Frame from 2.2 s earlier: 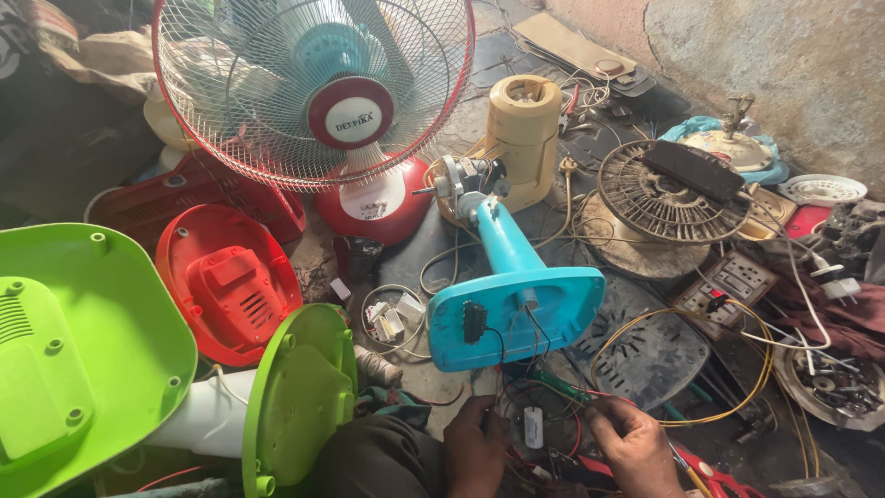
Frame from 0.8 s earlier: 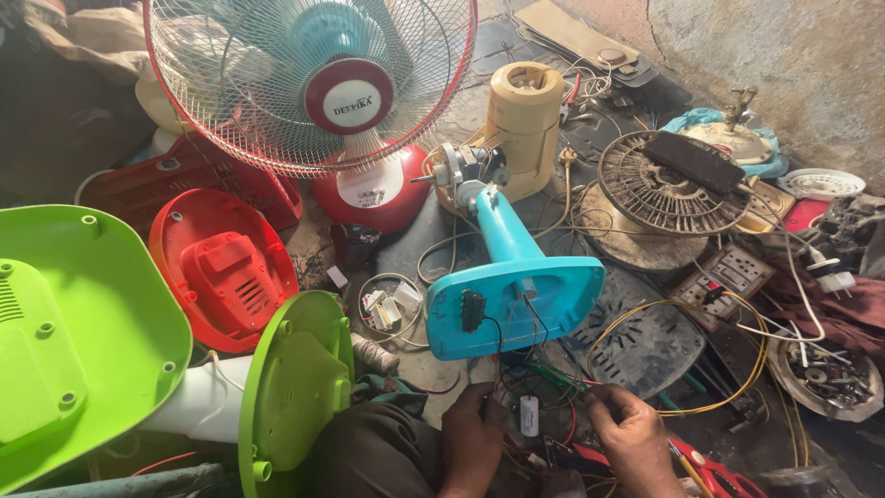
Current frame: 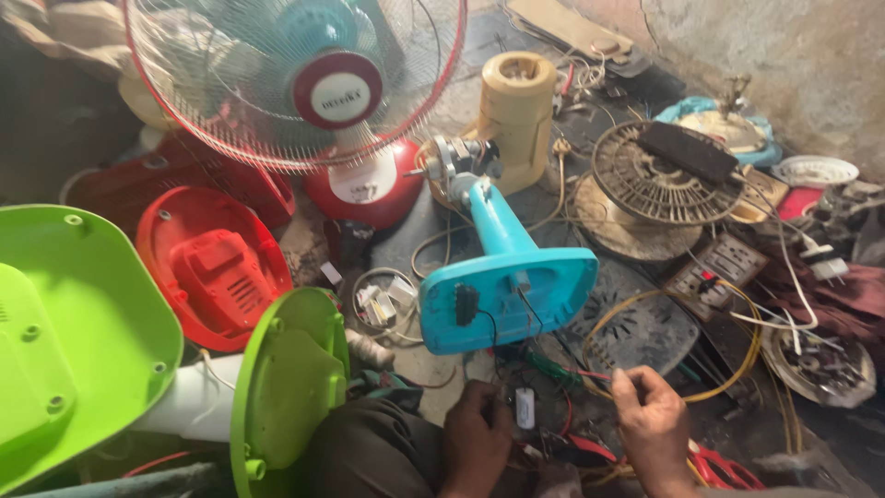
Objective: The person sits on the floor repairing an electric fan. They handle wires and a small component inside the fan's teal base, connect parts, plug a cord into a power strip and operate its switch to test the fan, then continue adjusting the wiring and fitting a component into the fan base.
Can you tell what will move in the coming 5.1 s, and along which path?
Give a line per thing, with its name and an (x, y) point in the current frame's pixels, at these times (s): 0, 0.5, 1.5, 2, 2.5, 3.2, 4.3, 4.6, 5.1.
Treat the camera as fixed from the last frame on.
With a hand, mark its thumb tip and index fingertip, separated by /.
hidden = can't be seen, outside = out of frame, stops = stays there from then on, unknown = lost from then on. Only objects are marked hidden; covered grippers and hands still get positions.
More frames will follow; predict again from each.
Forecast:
right hand: (616, 374)/(615, 391) (604, 377)/(608, 395) (590, 380)/(597, 395) (589, 379)/(597, 395) (584, 385)/(589, 394) (586, 386)/(588, 395) (595, 381)/(602, 393) (592, 379)/(599, 396) (584, 391)/(585, 396)

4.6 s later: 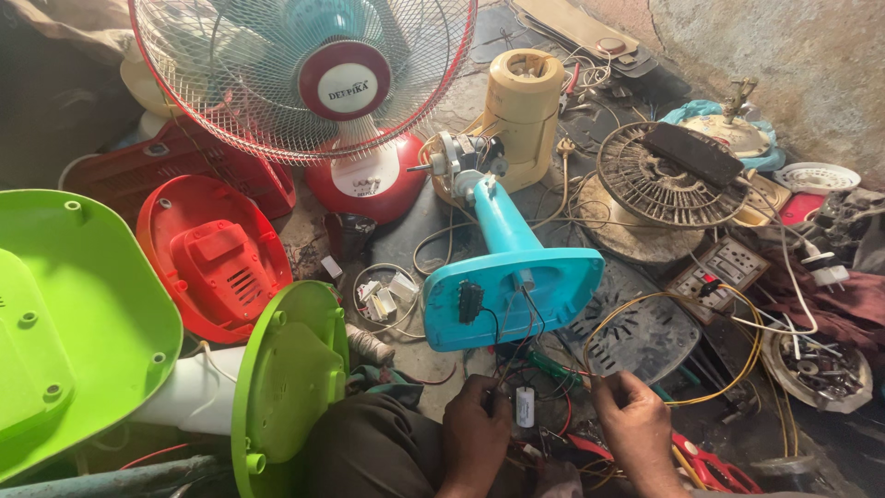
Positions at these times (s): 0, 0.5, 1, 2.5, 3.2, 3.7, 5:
left hand: (501, 393)/(496, 387) (500, 392)/(497, 385) (500, 394)/(495, 384) (546, 403)/(545, 401) (494, 407)/(493, 398) (500, 398)/(497, 398) outside/(535, 479)
right hand: (595, 379)/(602, 396) (587, 391)/(587, 396) (588, 385)/(593, 396) (557, 440)/(557, 441) (690, 274)/(719, 241) (693, 253)/(712, 266) (765, 419)/(765, 401)

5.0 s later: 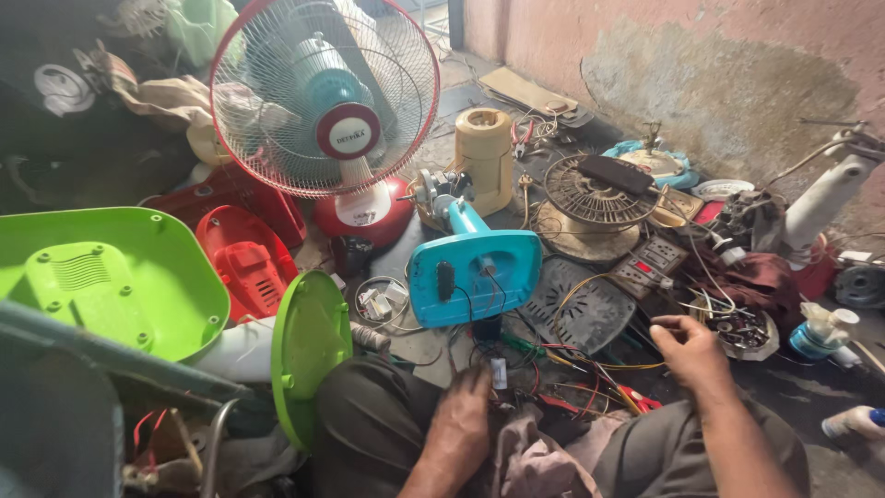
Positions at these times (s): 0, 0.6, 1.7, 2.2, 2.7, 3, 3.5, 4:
teal table fan body: (473, 266) (473, 266) (477, 267) (482, 255) (478, 219) (471, 234) (443, 294) (460, 295)
yellow test wires with red lead: (633, 367) (580, 358) (581, 333) stops
left hand: (482, 409)/(488, 366) (396, 273)/(392, 254) (426, 272)/(404, 270) (418, 244)/(416, 248) (393, 197)/(396, 186) (379, 212)/(390, 210) (354, 265)/(356, 258) (359, 295)/(353, 282)
right hand: (650, 323)/(652, 314) (588, 356)/(594, 346) (528, 269)/(548, 248) (538, 246)/(535, 244) (544, 188)/(547, 192) (539, 216)/(536, 218) (517, 281)/(518, 276) (480, 325)/(480, 308)

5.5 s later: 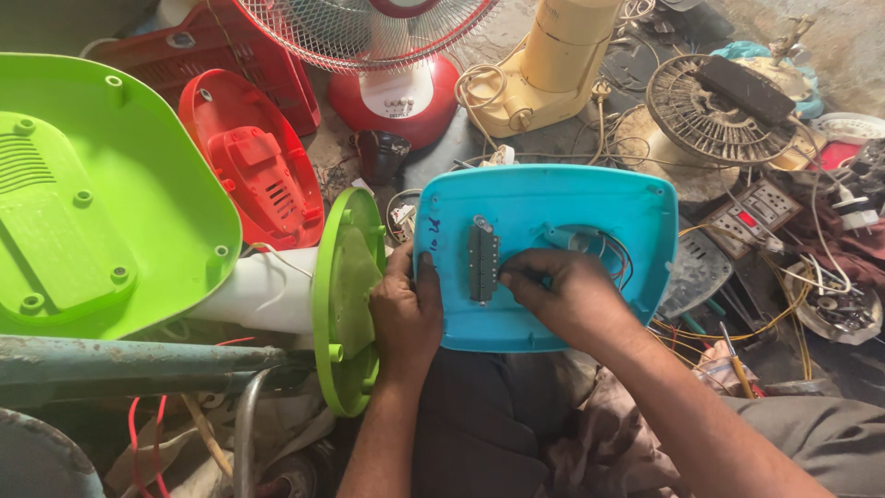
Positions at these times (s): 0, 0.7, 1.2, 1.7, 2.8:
left hand: (426, 255)/(424, 237) (429, 255)/(428, 239) (426, 254)/(427, 241) (427, 255)/(426, 242) (489, 308)/(454, 257)

